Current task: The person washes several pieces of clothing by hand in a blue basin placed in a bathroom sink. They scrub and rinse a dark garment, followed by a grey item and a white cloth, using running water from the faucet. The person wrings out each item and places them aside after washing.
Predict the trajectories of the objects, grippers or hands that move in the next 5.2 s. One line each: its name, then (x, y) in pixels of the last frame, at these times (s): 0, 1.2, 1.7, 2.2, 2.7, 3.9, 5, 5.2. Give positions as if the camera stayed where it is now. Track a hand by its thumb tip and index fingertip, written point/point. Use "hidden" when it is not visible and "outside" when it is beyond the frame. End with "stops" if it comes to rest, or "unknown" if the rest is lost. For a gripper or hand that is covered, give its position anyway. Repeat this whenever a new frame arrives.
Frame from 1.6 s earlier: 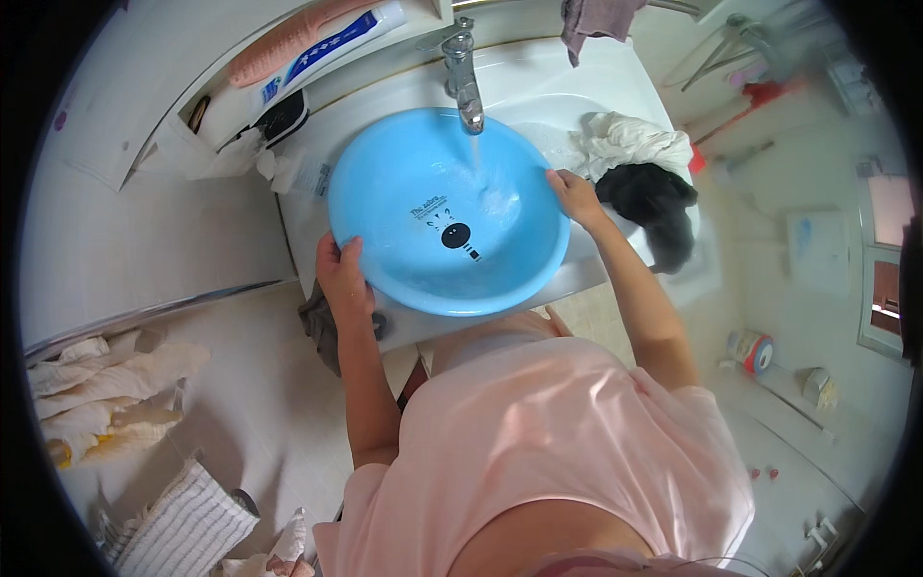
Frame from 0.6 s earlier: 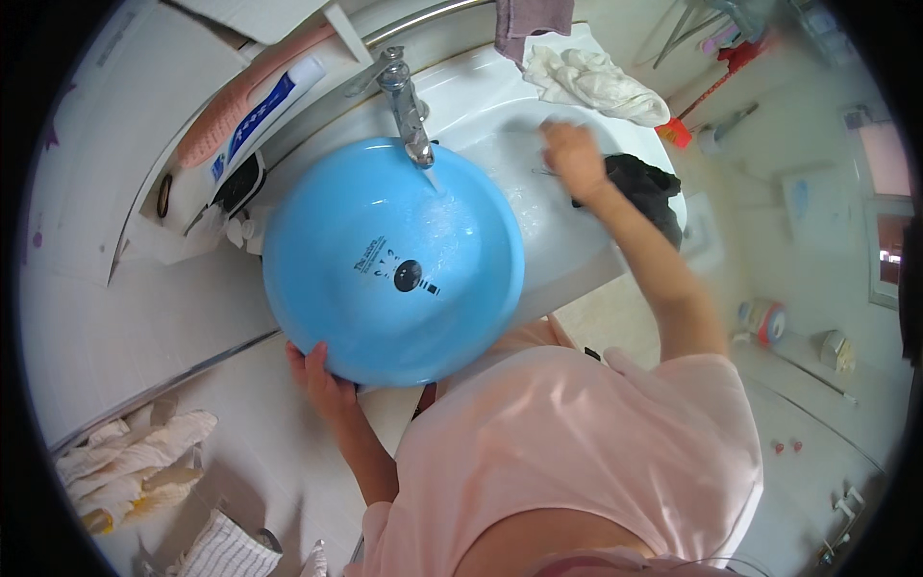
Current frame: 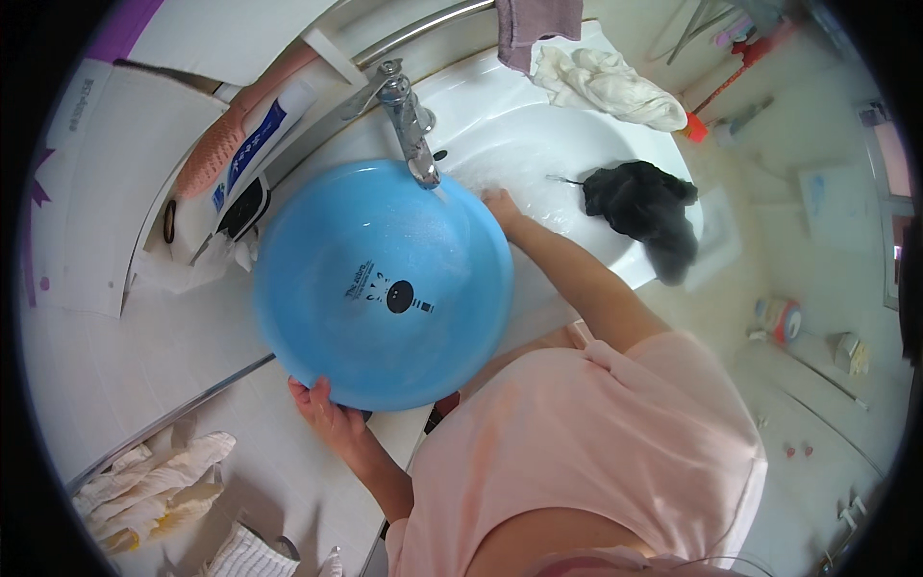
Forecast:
blue plastic basin: (384, 286) (535, 245) (381, 271) (377, 304) (486, 239) (479, 228) stops
white cloth: (606, 85) (606, 85) (606, 85) (606, 85) (606, 85) (556, 191) (475, 237) (465, 238)
left hand: (318, 379)/(306, 361) (424, 253)/(431, 243) (340, 353)/(330, 355) (380, 310)/(338, 306) (418, 328)/(410, 321) (407, 278)/(410, 273) (417, 280)/(409, 272) (419, 281)/(410, 273)
right hand: (476, 226)/(475, 213) (644, 192)/(645, 187) (461, 190)/(465, 172) (417, 301)/(417, 271) (572, 188)/(584, 151) (600, 180)/(599, 143) (468, 229)/(452, 195) (459, 233)/(445, 182)

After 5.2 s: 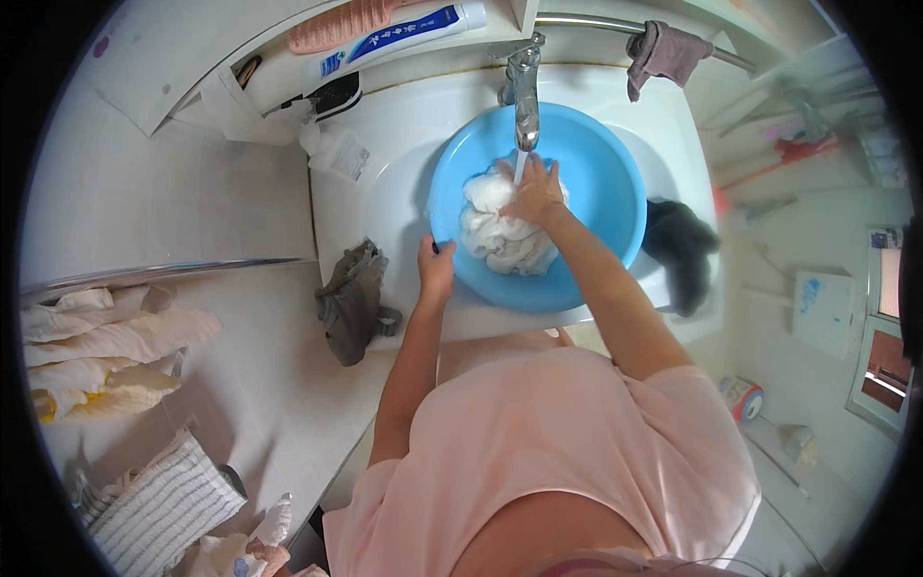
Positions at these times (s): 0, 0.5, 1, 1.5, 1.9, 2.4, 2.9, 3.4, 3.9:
white cloth: (511, 218) (514, 214) (519, 224) (502, 224) (518, 216) (518, 199) (509, 218) (530, 215) (524, 221)
left hand: (452, 242)/(443, 232) (446, 244)/(432, 231) (499, 246)/(492, 222) (452, 222)/(483, 205) (485, 240)/(473, 211) (507, 222)/(486, 191) (498, 234)/(491, 219) (482, 185)/(514, 186) (491, 213)/(487, 207)
right hand: (506, 212)/(510, 162) (501, 212)/(495, 167) (537, 222)/(533, 177) (531, 219)/(543, 186) (536, 161)/(542, 131) (503, 201)/(503, 169) (499, 193)/(505, 156) (479, 240)/(491, 222) (525, 175)/(537, 158)

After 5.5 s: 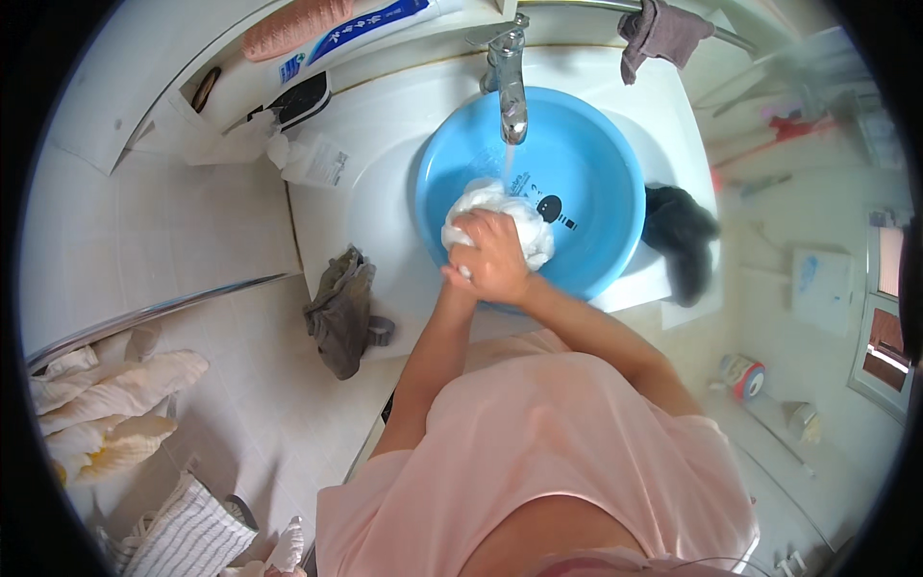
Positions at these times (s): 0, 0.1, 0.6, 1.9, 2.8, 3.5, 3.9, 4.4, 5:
white cloth: (502, 226) (504, 236) (507, 201) (506, 214) (498, 220) (516, 224) (529, 218) (509, 213) (508, 201)
left hand: (453, 199)/(485, 189) (464, 201)/(493, 192) (490, 233)/(473, 199) (527, 257)/(481, 211) (487, 227)/(461, 212) (441, 197)/(480, 186) (495, 216)/(491, 185) (482, 215)/(455, 184) (512, 220)/(489, 180)
right hand: (459, 266)/(456, 260) (459, 221)/(462, 213) (499, 190)/(495, 159) (485, 197)/(474, 165) (490, 203)/(482, 169) (444, 232)/(454, 217) (562, 169)/(550, 175) (523, 170)/(534, 145) (502, 181)/(490, 155)

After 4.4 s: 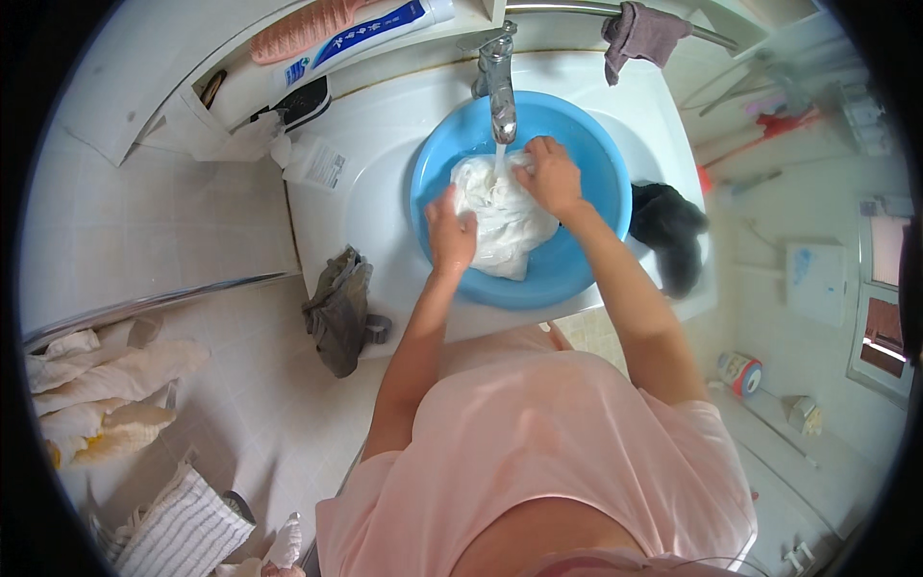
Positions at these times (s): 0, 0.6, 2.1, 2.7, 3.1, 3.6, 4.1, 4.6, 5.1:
white cloth: (503, 213) (503, 204) (516, 212) (493, 192) (483, 199) (489, 190) (489, 184) (512, 213) (559, 225)
left hand: (477, 216)/(452, 186) (507, 221)/(484, 183) (519, 239)/(516, 205) (479, 202)/(454, 195) (473, 192)/(459, 191) (486, 208)/(451, 195) (510, 223)/(465, 202) (499, 217)/(505, 210) (485, 266)/(550, 245)
right hand: (517, 172)/(527, 148) (496, 184)/(485, 159) (536, 171)/(541, 165) (494, 198)/(489, 169) (492, 182)/(499, 143) (491, 202)/(482, 174) (515, 209)/(507, 171) (582, 228)/(565, 219) (611, 172)/(534, 160)

